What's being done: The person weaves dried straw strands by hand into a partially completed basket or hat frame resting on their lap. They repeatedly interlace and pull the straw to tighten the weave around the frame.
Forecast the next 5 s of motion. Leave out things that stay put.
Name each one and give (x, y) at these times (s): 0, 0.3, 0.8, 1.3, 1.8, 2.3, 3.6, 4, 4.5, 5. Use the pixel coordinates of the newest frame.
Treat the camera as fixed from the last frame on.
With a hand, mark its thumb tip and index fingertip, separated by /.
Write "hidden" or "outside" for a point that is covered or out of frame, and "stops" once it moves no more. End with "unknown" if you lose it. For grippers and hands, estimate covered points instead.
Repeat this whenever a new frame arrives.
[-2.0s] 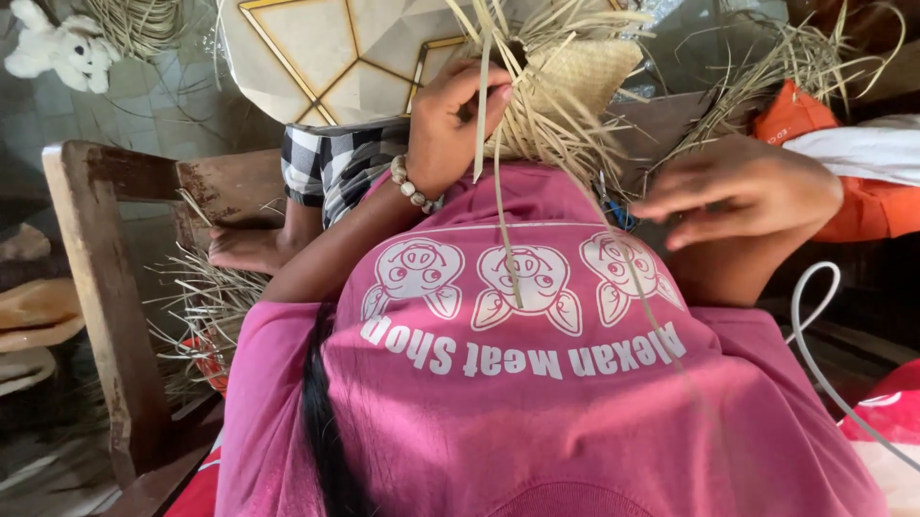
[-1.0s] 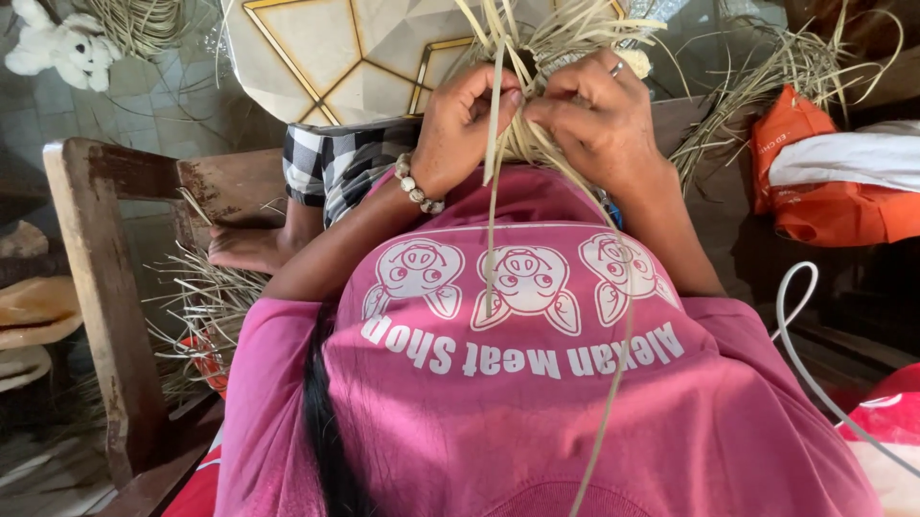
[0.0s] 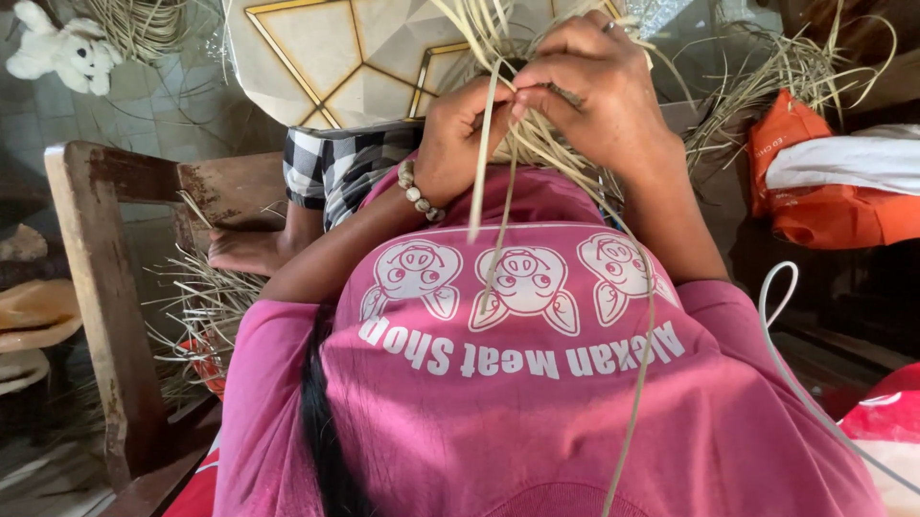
right hand: (511, 89)/(519, 81) (530, 74)/(537, 79) (534, 148)/(534, 138) (542, 107)/(534, 107) (544, 110)/(530, 110) (533, 118)/(537, 122) (517, 54)/(543, 76) (530, 68)/(529, 72) (513, 50)/(510, 72) (539, 132)/(524, 126)

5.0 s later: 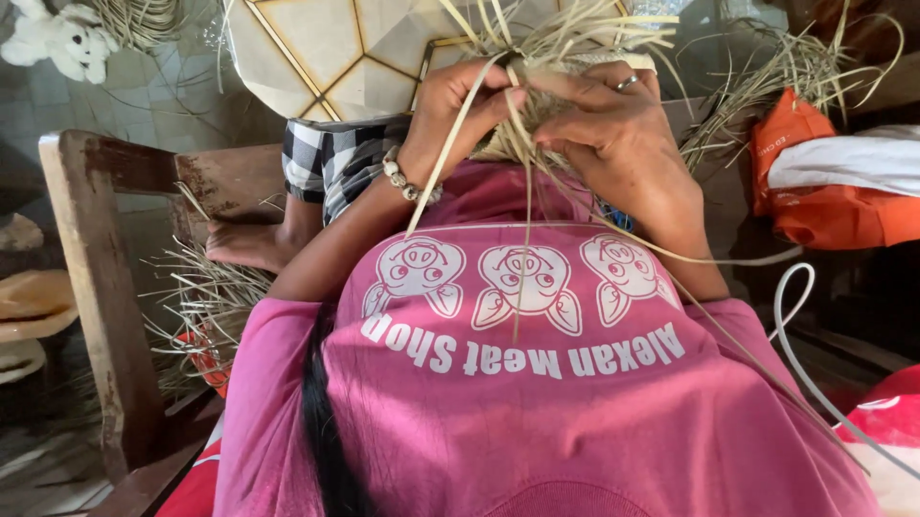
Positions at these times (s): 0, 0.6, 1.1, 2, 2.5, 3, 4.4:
partly woven straw basket: (555, 89) (556, 84) (555, 96) (554, 78) (575, 85) (563, 79) (562, 84)
left hand: (521, 94)/(520, 99) (521, 90)/(520, 98) (532, 102)/(524, 103) (522, 85)/(513, 92) (527, 92)/(511, 96) (514, 72)/(508, 64) (518, 81)/(511, 92)
right hand: (541, 129)/(526, 123) (555, 107)/(548, 107) (538, 75)/(529, 80) (541, 102)/(538, 119) (519, 157)/(475, 167) (521, 166)/(536, 161) (507, 140)/(554, 139)

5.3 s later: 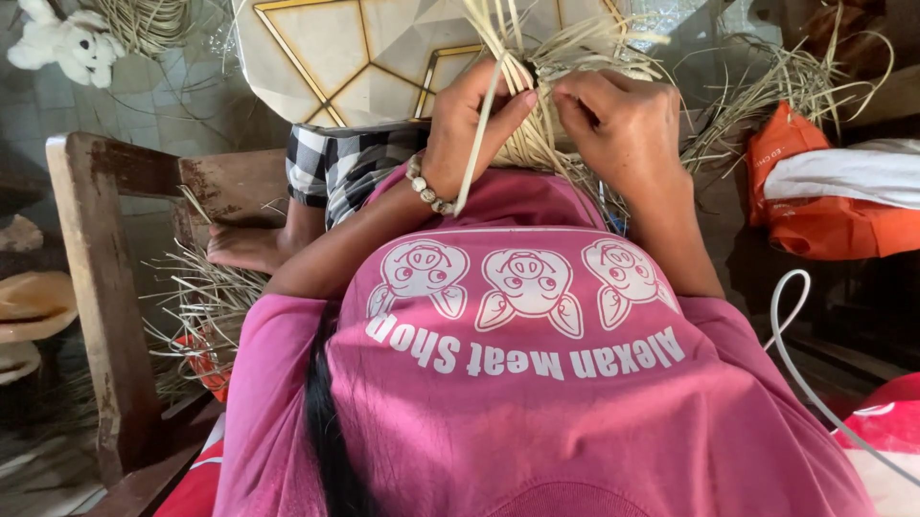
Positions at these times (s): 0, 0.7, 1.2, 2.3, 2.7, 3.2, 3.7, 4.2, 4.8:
partly woven straw basket: (555, 92) (560, 109) (554, 113) (560, 110) (553, 113) (556, 113) (578, 101) (567, 101) (563, 91)
left hand: (532, 96)/(508, 108) (539, 114)/(547, 64) (541, 116)/(547, 75) (522, 91)/(536, 83) (530, 96)/(524, 111) (532, 108)/(529, 119) (525, 71)/(541, 61) (489, 89)/(470, 93) (511, 81)/(491, 106)
right hand: (568, 85)/(561, 95) (555, 83)/(565, 82) (578, 85)/(564, 88) (573, 15)/(574, 46) (529, 88)/(531, 87) (524, 99)/(539, 103) (433, 235)/(444, 230) (419, 236)/(429, 230) (440, 220)/(420, 219)

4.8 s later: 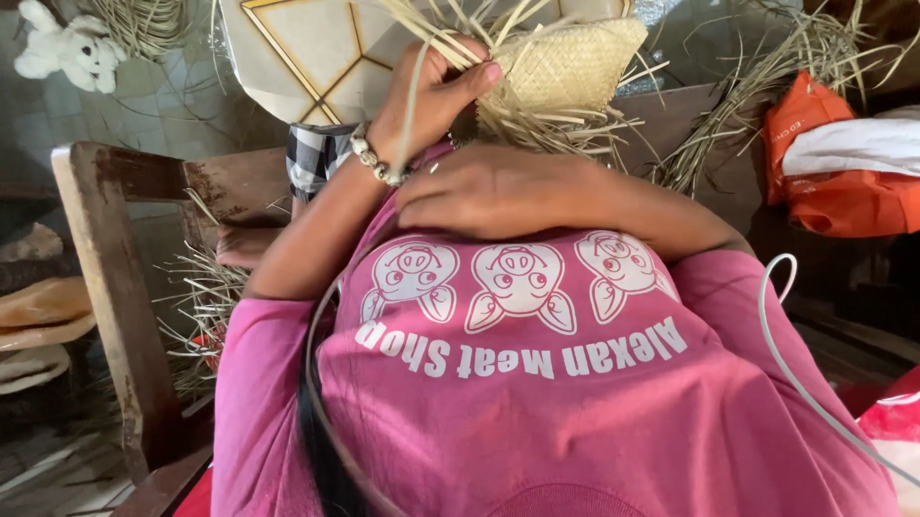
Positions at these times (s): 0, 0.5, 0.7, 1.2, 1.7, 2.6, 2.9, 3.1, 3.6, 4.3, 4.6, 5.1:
partly woven straw basket: (555, 72) (529, 95) (531, 95) (527, 104) (525, 108) (542, 110) (544, 108) (540, 105) (548, 98) (558, 85) (558, 80) (549, 78)
left hand: (499, 65)/(480, 91) (490, 67)/(493, 67) (483, 79)/(484, 90) (492, 83)/(499, 79) (493, 94)/(482, 113) (481, 112)/(485, 121) (497, 121)/(493, 130) (498, 116)/(500, 121) (505, 122)/(502, 132) (494, 115)/(488, 129) (494, 117)/(492, 134) (488, 103)/(485, 116)
right hand: (430, 215)/(408, 215) (501, 53)/(490, 41) (500, 43)/(497, 42) (489, 62)/(474, 55) (490, 62)/(488, 79) (514, 52)/(507, 59) (516, 57)/(511, 63) (508, 59)/(516, 53) (483, 85)/(492, 100) (518, 137)/(505, 150) (513, 159)/(523, 153) (538, 115)/(506, 111)

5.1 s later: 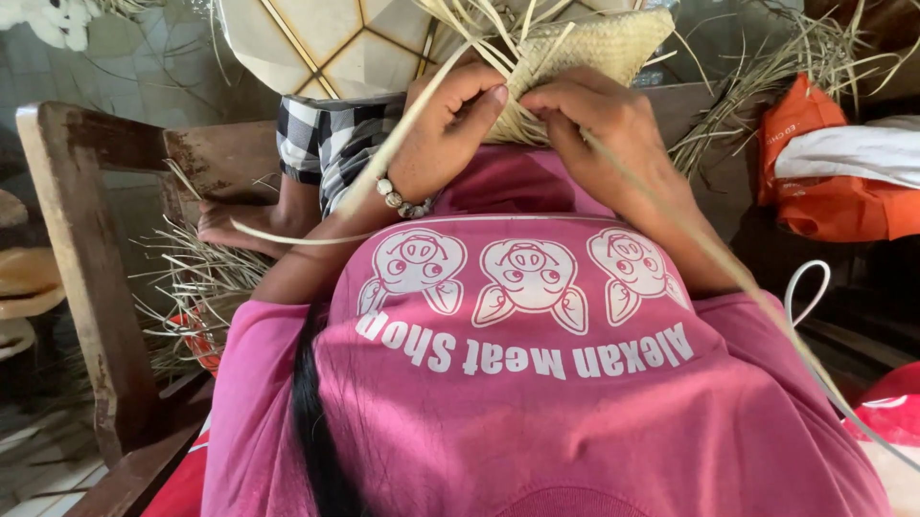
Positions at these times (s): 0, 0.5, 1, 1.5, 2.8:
partly woven straw basket: (572, 66) (575, 73) (579, 85) (572, 87) (591, 87)
left hand: (506, 89)/(501, 103) (530, 102)/(519, 125) (529, 113)/(533, 116) (554, 121)/(548, 117) (534, 87)/(536, 96)
right hand: (557, 105)/(524, 99) (544, 117)/(556, 105) (559, 135)/(549, 133) (571, 130)/(565, 123) (588, 165)/(591, 147)

